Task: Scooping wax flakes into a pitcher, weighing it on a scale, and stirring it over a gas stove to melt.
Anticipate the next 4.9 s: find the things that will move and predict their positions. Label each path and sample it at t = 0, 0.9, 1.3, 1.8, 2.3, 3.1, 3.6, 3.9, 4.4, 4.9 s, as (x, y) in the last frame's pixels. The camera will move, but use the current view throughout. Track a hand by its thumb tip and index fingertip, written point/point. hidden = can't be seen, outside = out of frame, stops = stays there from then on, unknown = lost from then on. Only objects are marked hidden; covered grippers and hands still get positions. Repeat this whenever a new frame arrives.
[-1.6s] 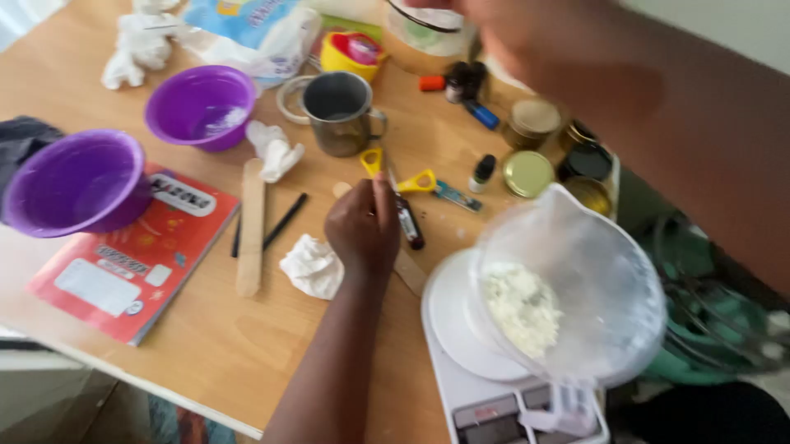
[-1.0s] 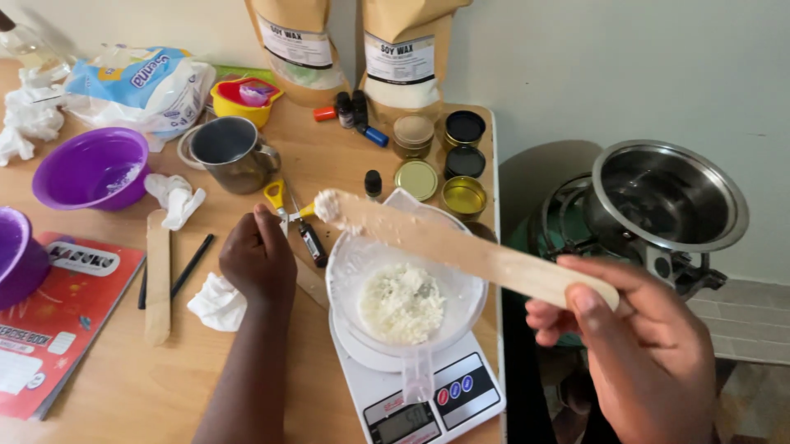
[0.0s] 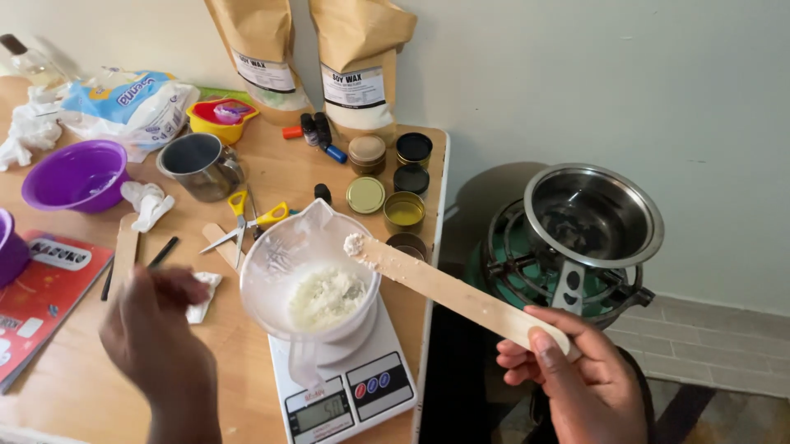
wax-tipped wooden stirring stick: (457, 294) (480, 334) (724, 254) (762, 234) (705, 233) (674, 223) (687, 228) (691, 234) (695, 241) (699, 241)
clear plastic pitcher: (311, 281) (329, 297) (547, 228) (641, 205) (653, 209) (632, 217) stops
white digital kitchen scale: (343, 370) (343, 370) (343, 370) (343, 370) (343, 370) (343, 370) (305, 351) (274, 349) (265, 332) (265, 332)
left hand: (146, 273)/(185, 280) (332, 355)/(345, 384) (495, 249)/(484, 281) (607, 189)/(591, 222) (618, 209)/(594, 228) (531, 309)/(494, 255) (394, 386)/(336, 335) (356, 404)/(308, 340) (525, 282)/(522, 265) (562, 280)/(554, 269)
right hand: (543, 331)/(529, 311) (584, 385)/(553, 346) outside outside (768, 273)/(755, 259) (729, 218)/(725, 207) (749, 223)/(738, 215) (758, 230)/(749, 221) (764, 238)/(754, 229) (764, 240)/(756, 230)

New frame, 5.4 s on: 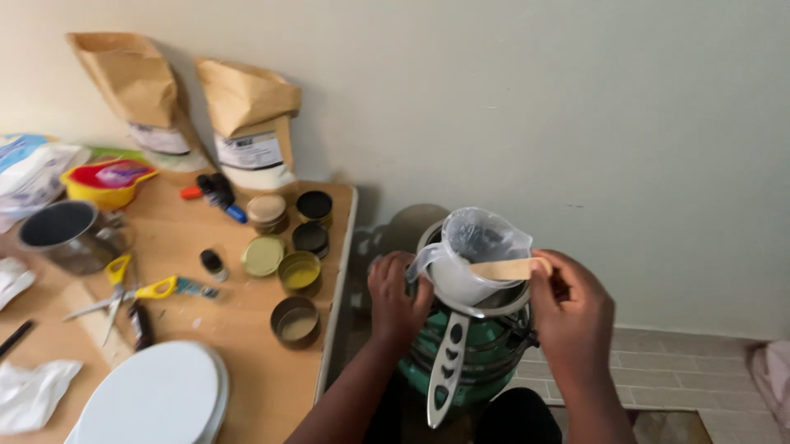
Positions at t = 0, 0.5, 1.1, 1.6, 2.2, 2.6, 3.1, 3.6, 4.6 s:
wax-tipped wooden stirring stick: (506, 270) (476, 257) (462, 268) (490, 266) (455, 268) (484, 256) (476, 264) (476, 273) (462, 283)
clear plastic pitcher: (481, 255) (459, 234) (455, 243) (454, 247) (451, 245) (454, 250) (450, 250) stops
left hand: (420, 279)/(415, 265) (409, 257)/(416, 253) (413, 247)/(409, 272) stops
right hand: (538, 267)/(534, 257) (487, 257)/(487, 250) (473, 275)/(471, 264) (501, 267)/(498, 259) (461, 284)/(448, 263) (486, 264)/(473, 248) (484, 259)/(481, 260) (491, 270)/(478, 264) (458, 288)/(447, 267)

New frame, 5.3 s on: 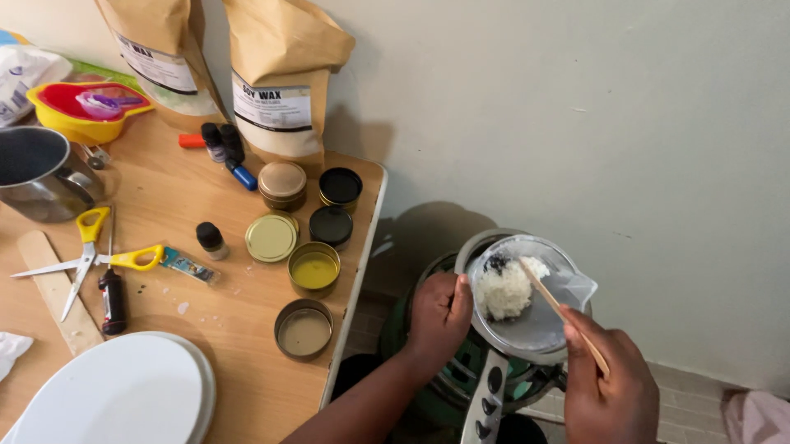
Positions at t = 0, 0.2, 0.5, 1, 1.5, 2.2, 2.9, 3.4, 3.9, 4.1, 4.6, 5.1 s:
wax-tipped wooden stirring stick: (562, 313) (550, 315) (531, 327) (522, 332) (541, 337) (546, 313) (532, 322) (514, 337) (539, 335) (537, 342) (519, 331) (485, 320)
left hand: (466, 279)/(454, 312) (463, 279)/(454, 310) (465, 280)/(452, 314) (469, 286)/(458, 319) (465, 283)/(453, 316) (461, 280)/(448, 317) (462, 282)/(450, 318) (465, 285)/(455, 319) (462, 281)/(450, 316) (473, 288)/(451, 316) (469, 284)/(459, 293) (466, 274)/(456, 286)
right hand: (570, 334)/(564, 308) (559, 332)/(549, 310) (541, 333)/(531, 318) (533, 334)/(518, 319) (554, 344)/(536, 332) (566, 327)/(554, 303) (551, 321)/(534, 307) (524, 334)/(509, 324) (548, 335)/(539, 325) (550, 345)/(545, 333) (524, 359)/(542, 328) (524, 410)/(533, 399)

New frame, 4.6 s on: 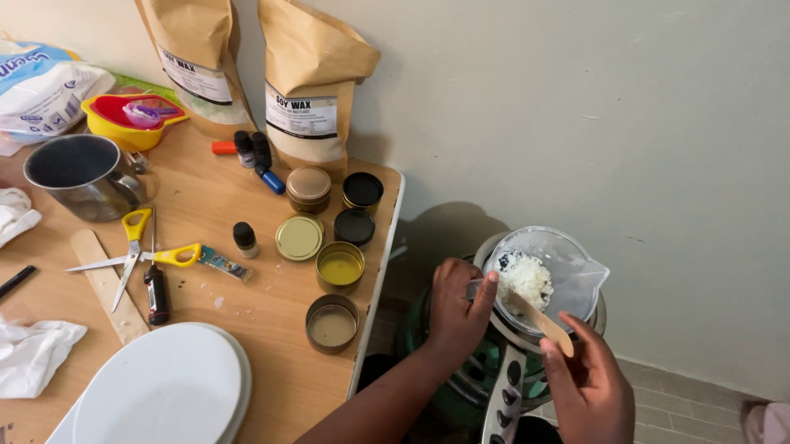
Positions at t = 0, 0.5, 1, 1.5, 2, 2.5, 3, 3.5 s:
wax-tipped wooden stirring stick: (538, 319) (507, 311) stops
left hand: (491, 276)/(480, 286) (487, 267)/(476, 279) (487, 267)/(477, 285) (472, 259)/(462, 288) (468, 259)/(461, 287) (474, 264)/(467, 285) (480, 265)/(472, 282) (483, 265)/(471, 273)
right hand: (544, 344)/(560, 317) (540, 405)/(549, 394) (508, 388)/(490, 378) (512, 387)/(490, 374) (514, 369)/(502, 364) (515, 372)/(500, 364) (527, 382)/(486, 371) unknown

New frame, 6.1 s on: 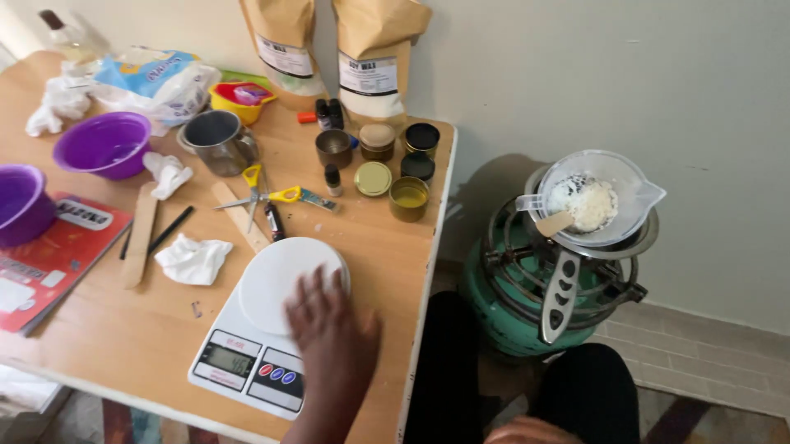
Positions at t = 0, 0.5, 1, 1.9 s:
white digital kitchen scale: (272, 323) (211, 318) (173, 279) (183, 266)
left hand: (377, 316)/(335, 270) (281, 328)/(240, 296) (244, 281)/(193, 254) (581, 280)/(587, 292)

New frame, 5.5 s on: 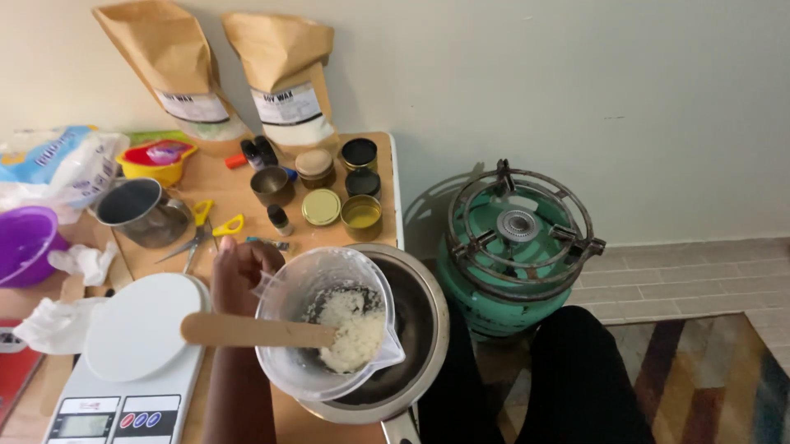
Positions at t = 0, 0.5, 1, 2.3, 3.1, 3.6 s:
wax-tipped wooden stirring stick: (259, 332) (259, 332) (275, 383) (369, 347) (337, 359) (389, 344)
clear plastic pitcher: (327, 323) (352, 310) (352, 323) (353, 342) (363, 346) (360, 340)
left hand: (223, 238)/(271, 276) (277, 250)/(271, 294) (293, 275)/(252, 315) (301, 279)/(254, 318) (310, 277)/(263, 316) (306, 274)/(263, 314)

